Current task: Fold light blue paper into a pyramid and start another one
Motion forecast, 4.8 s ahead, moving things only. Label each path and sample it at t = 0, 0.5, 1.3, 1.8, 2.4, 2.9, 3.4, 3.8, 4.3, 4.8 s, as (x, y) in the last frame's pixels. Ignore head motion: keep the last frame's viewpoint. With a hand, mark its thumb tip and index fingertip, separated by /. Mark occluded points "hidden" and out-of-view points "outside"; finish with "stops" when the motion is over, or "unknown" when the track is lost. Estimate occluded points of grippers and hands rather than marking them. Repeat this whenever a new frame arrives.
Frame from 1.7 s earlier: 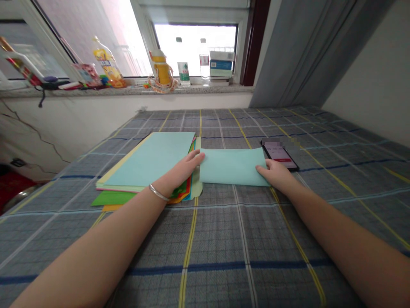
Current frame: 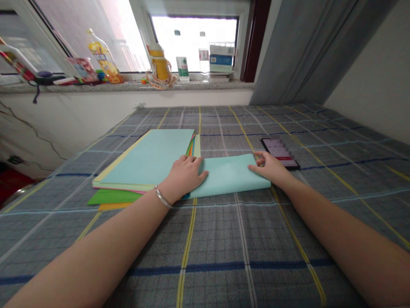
light blue paper sheet: (231, 175) (234, 171) (237, 171) (238, 174) (238, 173) (238, 174) (234, 172) (237, 171) stops
left hand: (207, 171)/(202, 160) (209, 166)/(197, 147) (204, 157)/(206, 147) (207, 158)/(207, 150) (207, 157)/(206, 149) (207, 157)/(207, 150) (204, 156)/(210, 154) (204, 158)/(209, 158) (208, 158)/(215, 156) (212, 161)/(216, 161)
right hand: (248, 167)/(253, 154) (256, 164)/(252, 162) (262, 158)/(265, 140) (262, 158)/(266, 144) (264, 156)/(268, 146) (261, 158)/(264, 150) (254, 159)/(252, 157) (257, 156)/(253, 154) (259, 157)/(256, 155) (259, 157)/(256, 157)

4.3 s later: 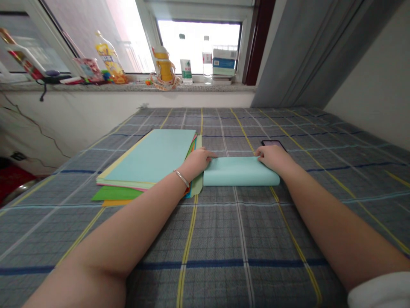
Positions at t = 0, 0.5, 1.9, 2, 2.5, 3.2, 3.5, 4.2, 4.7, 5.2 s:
left hand: (209, 158)/(216, 157) (213, 161)/(217, 161) (227, 167)/(222, 164) (229, 170)/(222, 161) (229, 173)/(224, 157) (237, 180)/(236, 164) (237, 183)/(235, 166) (235, 197)/(237, 171) (210, 199)/(222, 169) (205, 203)/(219, 167)
right hand: (259, 159)/(256, 157) (259, 159)/(256, 159) (230, 180)/(234, 157) (231, 181)/(234, 157) (231, 178)/(238, 157) (234, 188)/(236, 159) (235, 192)/(234, 161) (255, 197)/(250, 163) (265, 196)/(259, 163) (268, 197)/(258, 167)

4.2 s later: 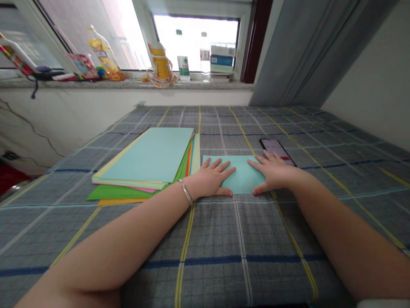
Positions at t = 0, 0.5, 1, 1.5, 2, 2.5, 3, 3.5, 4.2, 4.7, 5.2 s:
light blue paper sheet: (236, 174) (236, 174) (236, 174) (234, 167) (232, 161) stops
left hand: (233, 195)/(235, 169) (208, 197)/(220, 167) (203, 201)/(217, 166) (233, 192)/(240, 186) (233, 181)/(231, 177) (233, 180)/(230, 179) (233, 180)/(229, 179) (232, 179)/(229, 179) stops
right hand: (253, 195)/(248, 161) (263, 193)/(257, 161) (266, 195)/(255, 165) (240, 192)/(234, 185) (238, 176)/(239, 177) (237, 178)/(239, 178) (237, 178)/(238, 179) (239, 176)/(239, 179) (254, 171)/(253, 173) (270, 167)/(269, 169) (250, 172)/(252, 167)

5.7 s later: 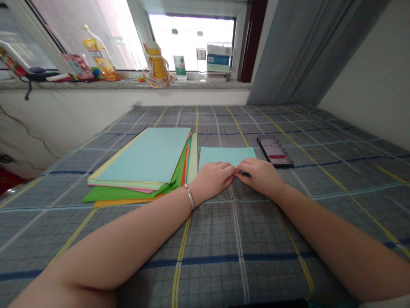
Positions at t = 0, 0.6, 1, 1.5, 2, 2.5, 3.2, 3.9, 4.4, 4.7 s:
left hand: (233, 176)/(231, 175) (230, 176)/(225, 177) (221, 176)/(218, 178) (207, 176)/(207, 178) (202, 177)/(201, 181) (221, 175)/(217, 176) (206, 171)/(203, 173) (212, 182)/(211, 175) (207, 179)/(213, 173) (209, 181)/(216, 168)
right hand: (238, 174)/(238, 175) (241, 175)/(241, 178) (242, 176)/(242, 179) (243, 177)/(243, 180) (243, 178)/(243, 180) (242, 175)/(241, 177) (243, 177)/(242, 179) (253, 178)/(242, 175) (270, 167)/(257, 168) (267, 164)/(255, 166)

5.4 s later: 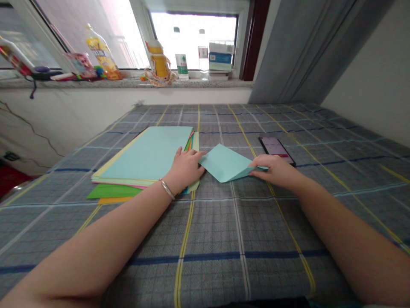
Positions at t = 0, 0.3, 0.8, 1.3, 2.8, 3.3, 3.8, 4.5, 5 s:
light blue paper sheet: (227, 164) (227, 162) (236, 165) (244, 162) (237, 170) (236, 172) (234, 171) (231, 166) (234, 171)
left hand: (202, 165)/(206, 155) (200, 157)/(210, 150) (228, 172)/(233, 163) (226, 175)/(225, 177) (228, 166)/(232, 164) (228, 167)/(234, 162) (225, 162)/(229, 162) (207, 150)/(211, 146) (212, 156)/(216, 155)
right hand: (250, 173)/(248, 173) (247, 175)/(245, 173) (243, 166)/(244, 168) (251, 158)/(253, 162) (245, 163)/(247, 164) (242, 165)/(245, 167) (242, 164)/(244, 163) (249, 157)/(245, 152) (251, 156)/(248, 155)

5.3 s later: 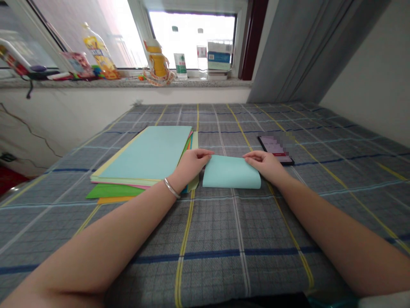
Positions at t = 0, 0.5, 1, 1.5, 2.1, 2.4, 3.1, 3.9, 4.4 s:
left hand: (210, 157)/(215, 156) (207, 150)/(209, 147) (211, 160)/(215, 159) (210, 162)/(214, 163) (220, 168)/(230, 168) (219, 168)/(230, 169) (228, 183)/(226, 168) (221, 191)/(226, 168) (211, 193)/(220, 165)
right hand: (245, 161)/(243, 160) (243, 162)/(239, 156) (247, 161)/(245, 160) (247, 161)/(243, 162) (246, 156)/(240, 157) (232, 170)/(229, 166) (227, 185)/(228, 164) (234, 189)/(234, 162) (247, 188)/(243, 162)

